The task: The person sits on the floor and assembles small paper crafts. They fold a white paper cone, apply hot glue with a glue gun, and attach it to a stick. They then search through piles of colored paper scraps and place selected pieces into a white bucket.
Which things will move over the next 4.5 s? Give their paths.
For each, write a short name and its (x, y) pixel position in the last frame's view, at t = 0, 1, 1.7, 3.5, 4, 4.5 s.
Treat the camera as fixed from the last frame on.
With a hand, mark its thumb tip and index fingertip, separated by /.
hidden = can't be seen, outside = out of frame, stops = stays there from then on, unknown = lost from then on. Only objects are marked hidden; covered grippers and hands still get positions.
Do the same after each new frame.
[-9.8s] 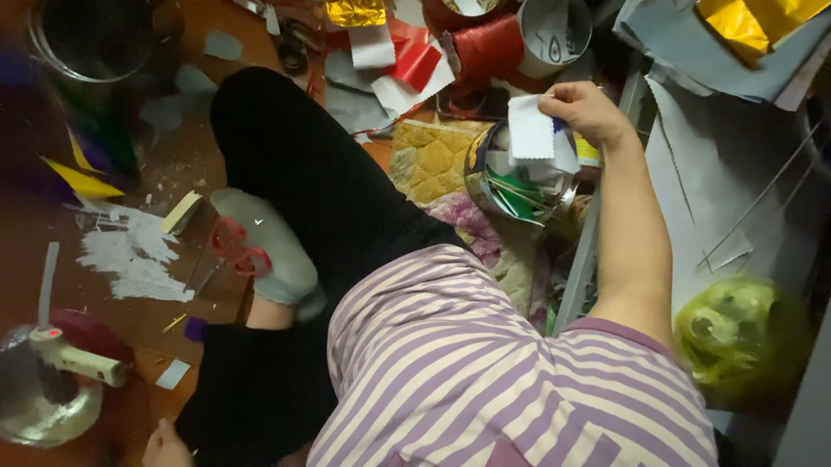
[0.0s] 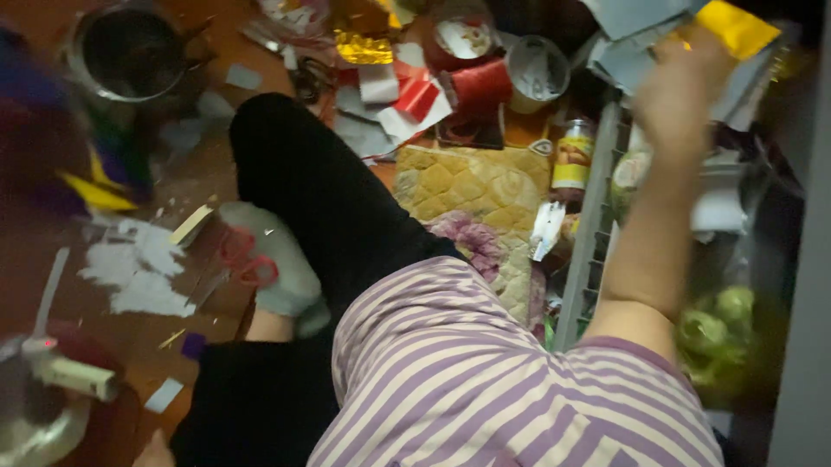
red-handled scissors: (239, 262) (243, 281) (234, 257) (211, 234) (271, 254) (273, 250)
left hand: (170, 421)/(175, 446) (248, 347)/(251, 349) (209, 415)/(224, 409) outside outside outside
right hand: (662, 87)/(650, 77) (252, 340)/(263, 323) (219, 306)/(232, 282) (145, 320)/(162, 311) (249, 344)/(241, 324) (243, 332)/(240, 324)

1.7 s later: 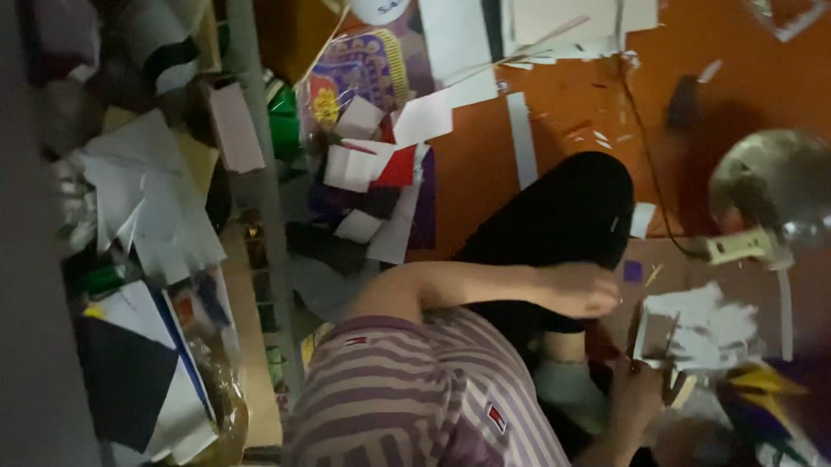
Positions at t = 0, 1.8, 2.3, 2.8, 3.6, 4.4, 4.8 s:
red-handled scissors: (615, 353) (651, 394) (590, 390) stops
purple patterned plastic packet: (353, 80) (353, 80) (353, 80) (395, 122) (330, 103) (351, 87) (371, 98)
red paper strip: (396, 166) (369, 102) (368, 114) (367, 106) (346, 108) (354, 133) (342, 99)
left hand: (615, 309)/(601, 310) (400, 145)/(401, 126) (395, 172)/(387, 137) (395, 151)/(385, 133) (350, 145)/(361, 148) (416, 190)/(394, 157) (356, 130)/(366, 136)
right hand: (626, 353)/(620, 369) (700, 364)/(686, 369) (594, 352)/(604, 354) (602, 355)/(605, 354) stops

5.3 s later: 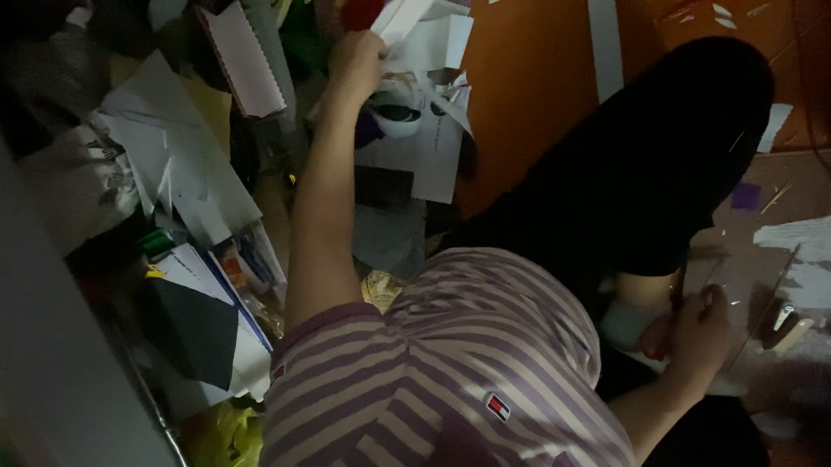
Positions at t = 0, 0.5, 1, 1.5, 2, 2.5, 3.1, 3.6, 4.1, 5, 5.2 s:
purple patterned plastic packet: (403, 18) (386, 18) (364, 4) (364, 47) (346, 40) (344, 40) (347, 34) (349, 34) outside (392, 12) (388, 7)
red paper strip: (361, 13) (372, 49) (383, 40) stops
yellow paper strip: hidden hidden hidden outside (392, 11) (402, 24) (404, 35) (405, 31) outside hidden hidden
left hand: (371, 62)/(383, 66) (433, 139)/(432, 105) (430, 71)/(432, 60) (430, 81)/(412, 59) (374, 52)/(368, 51) (370, 41)/(374, 37) (396, 18)/(393, 9) (398, 16)/(399, 13) (432, 60)/(448, 24) (445, 105)/(452, 84) (443, 72)/(457, 57)

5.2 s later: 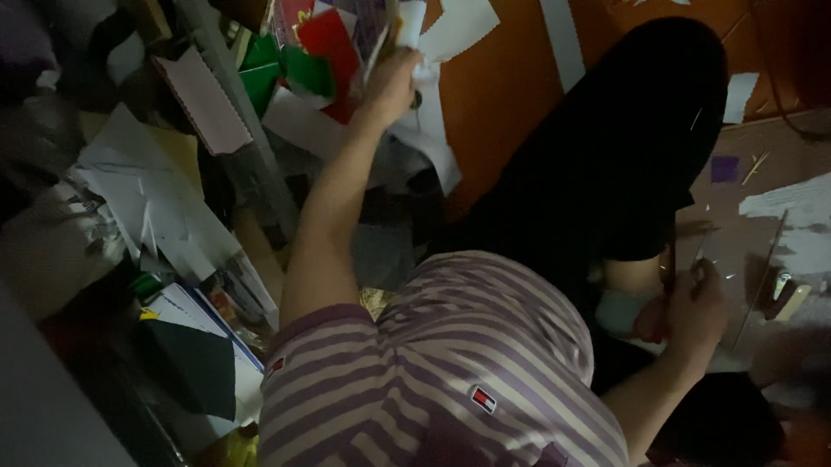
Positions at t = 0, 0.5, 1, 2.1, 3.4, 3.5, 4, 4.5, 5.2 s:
red-handled scissors: (658, 314) (661, 312) (659, 310) (654, 309) (678, 317) stops
white square paper sheet: hidden hidden hidden hidden hidden hidden hidden (428, 169) (457, 132)
red paper strip: (332, 58) (340, 27) (421, 69) stops
green foil paper: (275, 67) (275, 67) (275, 67) (297, 92) (446, 50) (449, 53) (430, 55) (412, 58) (416, 50)
white zigzag-edged paper strip: (303, 125) (303, 125) (324, 109) (489, 82) stops
left hand: (411, 80)/(422, 63) (381, 15)/(374, 12) (386, 108)/(323, 103) (336, 114)/(333, 108) (428, 54)/(434, 50) (427, 68)/(435, 63) (428, 181)/(434, 179) (417, 146)/(420, 147) (438, 131)/(434, 127)
right hand: (688, 275)/(696, 262) (693, 279)/(691, 279) (685, 269)/(691, 261) (683, 268)/(692, 256) (514, 187)/(508, 168) (469, 178)/(466, 152) (471, 155)/(475, 147) (468, 153)/(467, 141) (474, 136)/(476, 139)

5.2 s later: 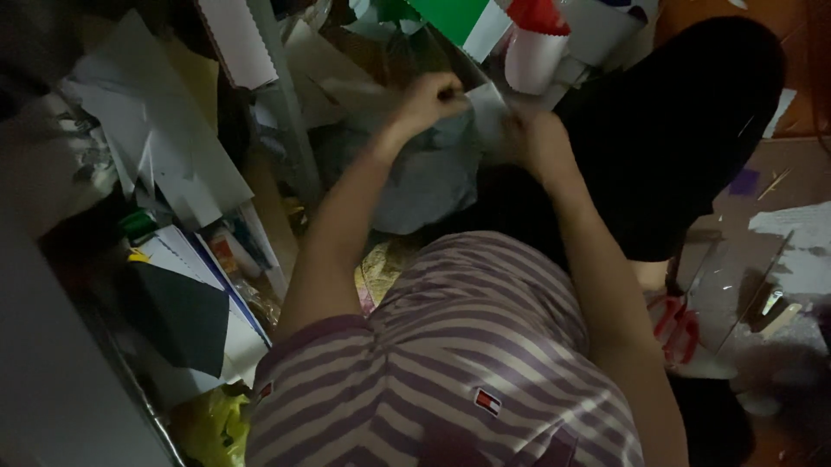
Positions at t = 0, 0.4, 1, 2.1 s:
white square paper sheet: (487, 112) (523, 80) (555, 49) (643, 92)
green foil paper: (451, 18) (383, 41) (354, 41) outside
left hand: (466, 108)/(462, 104) (417, 150)/(409, 149) (371, 85)/(364, 78) (407, 41)/(381, 15)
right hand: (506, 118)/(507, 122) (559, 77)/(558, 100) (592, 58)/(566, 62) (593, 95)/(591, 97)

